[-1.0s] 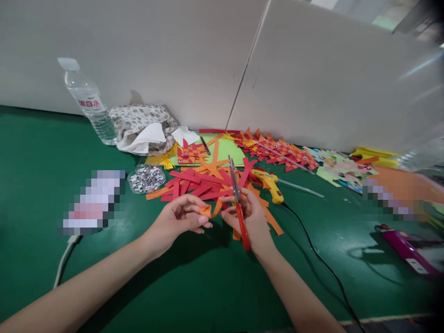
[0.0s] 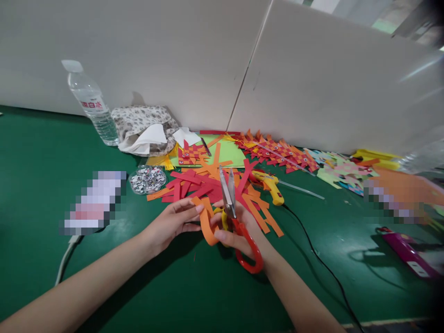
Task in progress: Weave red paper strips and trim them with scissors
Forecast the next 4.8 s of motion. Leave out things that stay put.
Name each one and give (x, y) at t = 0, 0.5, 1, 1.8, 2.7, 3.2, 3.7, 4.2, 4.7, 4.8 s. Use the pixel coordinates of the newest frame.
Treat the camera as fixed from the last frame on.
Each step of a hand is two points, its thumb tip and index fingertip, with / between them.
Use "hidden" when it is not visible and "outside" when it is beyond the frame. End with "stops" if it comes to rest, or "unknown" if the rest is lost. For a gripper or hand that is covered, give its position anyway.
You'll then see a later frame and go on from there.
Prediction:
scissors with red and yellow handles: (232, 216) (233, 216) (236, 210) (228, 216) (228, 216) (228, 215) (228, 216) (229, 215) (238, 207) (238, 206)
orange paper strip: (206, 226) (209, 223) (207, 217) (213, 229) (213, 229) (213, 229) (212, 229) (204, 210) (205, 206) (205, 206)
left hand: (205, 208)/(203, 209) (208, 212)/(200, 212) (206, 209)/(201, 196) (210, 214)/(203, 214) (207, 213)/(206, 217) (207, 213)/(207, 217) (207, 212)/(206, 217) (194, 194)/(192, 200) (193, 193)/(190, 196) (194, 192)/(190, 196)
right hand: (215, 234)/(217, 208) (215, 238)/(216, 209) (215, 229)/(223, 202) (209, 233)/(218, 208) (208, 234)/(217, 208) (208, 233)/(217, 208) (210, 234)/(218, 208) (210, 232)/(219, 206) (216, 219)/(228, 198) (216, 218)/(227, 198)

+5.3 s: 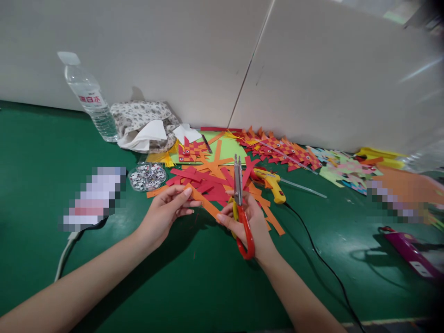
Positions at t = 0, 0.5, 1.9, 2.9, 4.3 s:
scissors with red and yellow handles: (239, 205) (223, 209) (219, 214) (229, 207) (235, 207)
orange paper strip: (206, 204) (197, 197) (197, 204) (200, 204) (201, 250)
left hand: (194, 190)/(188, 195) (195, 191)/(190, 194) (199, 199)/(194, 201) (201, 198)/(195, 204) (215, 230)/(212, 232)
right hand: (217, 215)/(229, 195) (207, 226)/(220, 195) (203, 231)/(216, 203) (213, 214)/(226, 200) (214, 219)/(225, 198)

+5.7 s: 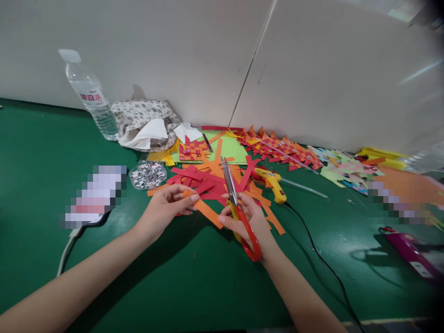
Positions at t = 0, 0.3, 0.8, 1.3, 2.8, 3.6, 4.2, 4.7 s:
scissors with red and yellow handles: (236, 205) (234, 206) (239, 202) (236, 205) (221, 213) stops
orange paper strip: (206, 210) (205, 211) (207, 202) (204, 202) (173, 186) (173, 186) stops
left hand: (200, 196)/(195, 196) (200, 197)/(195, 196) (220, 226)/(214, 222) (219, 221)/(216, 221) (198, 197)/(196, 198) (199, 198)/(198, 199) stops
right hand: (216, 218)/(225, 199) (215, 223)/(224, 201) (218, 214)/(228, 195) (214, 215)/(225, 197) (209, 230)/(214, 204) (206, 230)/(216, 204) stops

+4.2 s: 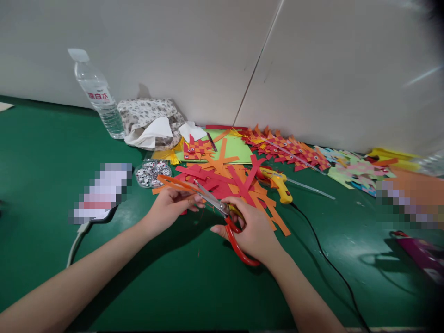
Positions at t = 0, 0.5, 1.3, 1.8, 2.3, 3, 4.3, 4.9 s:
scissors with red and yellow handles: (226, 212) (226, 211) (226, 210) (226, 210) (226, 211) (239, 197) (244, 208) (250, 202)
orange paper strip: (179, 184) (181, 183) (181, 181) (183, 181) (181, 182) (195, 187) (208, 204) (210, 206)
left hand: (204, 199)/(202, 199) (205, 199)/(203, 200) (205, 197)/(203, 200) (204, 199)/(204, 199) (204, 198)/(204, 200) (206, 205)/(202, 206) (202, 215)/(184, 219) (203, 214)/(183, 219)
right hand: (213, 228)/(223, 207) (213, 229)/(222, 205) (212, 227)/(223, 202) (212, 228)/(223, 203) (213, 227)/(224, 203) (238, 205)/(239, 191) (250, 220)/(242, 205) (249, 214)/(246, 200)

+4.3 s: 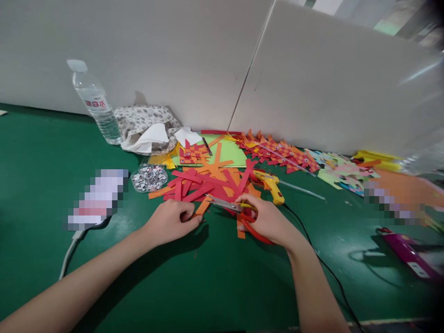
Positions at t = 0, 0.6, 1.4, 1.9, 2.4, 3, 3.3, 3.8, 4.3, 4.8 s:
scissors with red and yellow handles: (239, 209) (244, 203) (244, 197) (235, 203) (235, 208) (238, 205) (238, 206) (235, 207) (238, 207) (247, 203)
orange paper strip: (203, 206) (204, 207) (196, 222) stops
orange paper strip: (241, 227) (243, 219) (216, 208) (208, 219) (209, 224) (210, 219) (212, 223) (205, 221) (204, 211) (203, 208)
left hand: (198, 218)/(180, 221) (199, 216)/(180, 221) (205, 210)/(194, 218) (200, 205)/(180, 210) (205, 213)/(186, 216) (204, 208)/(193, 203) (206, 210)/(203, 202) (204, 203)/(205, 201) (207, 213)/(200, 200) (204, 208)/(195, 205)
right hand: (245, 221)/(237, 207) (243, 215)/(240, 201) (229, 213)/(235, 191) (231, 214)/(227, 203) (216, 224)/(223, 207) (218, 223)/(226, 203) (218, 222)/(225, 204) (215, 227)/(222, 206) (216, 226)/(223, 203) (220, 216)/(232, 196)

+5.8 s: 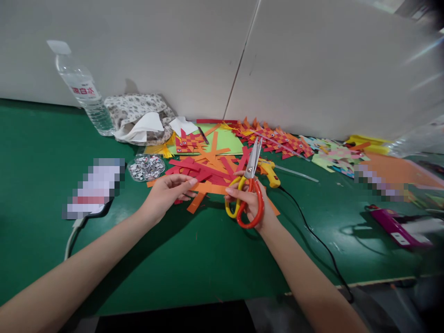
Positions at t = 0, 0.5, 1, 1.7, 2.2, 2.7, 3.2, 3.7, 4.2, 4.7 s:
scissors with red and yellow handles: (249, 179) (249, 179) (250, 179) (252, 180) (244, 184) (240, 185) (240, 185) (226, 189) (220, 193) (219, 194)
orange paper strip: (210, 188) (210, 187) (210, 187) (210, 186) (199, 185) (200, 180) (197, 180) (179, 168) stops
left hand: (198, 181)/(194, 183) (198, 180)/(191, 182) (197, 182)/(191, 184) (195, 178)/(188, 175) (213, 195)/(210, 198) (210, 192)/(206, 198) (212, 194)/(205, 199) (198, 177)/(191, 185) (199, 181)/(193, 187) (199, 183)/(193, 187)
right hand: (228, 189)/(236, 176) (229, 187)/(236, 175) (229, 187)/(238, 175) (227, 188)/(241, 174) (217, 194)/(230, 178) (214, 199)/(225, 180) (213, 196)/(226, 181) (210, 203)/(222, 179) (208, 207)/(216, 185) (207, 209)/(216, 187)

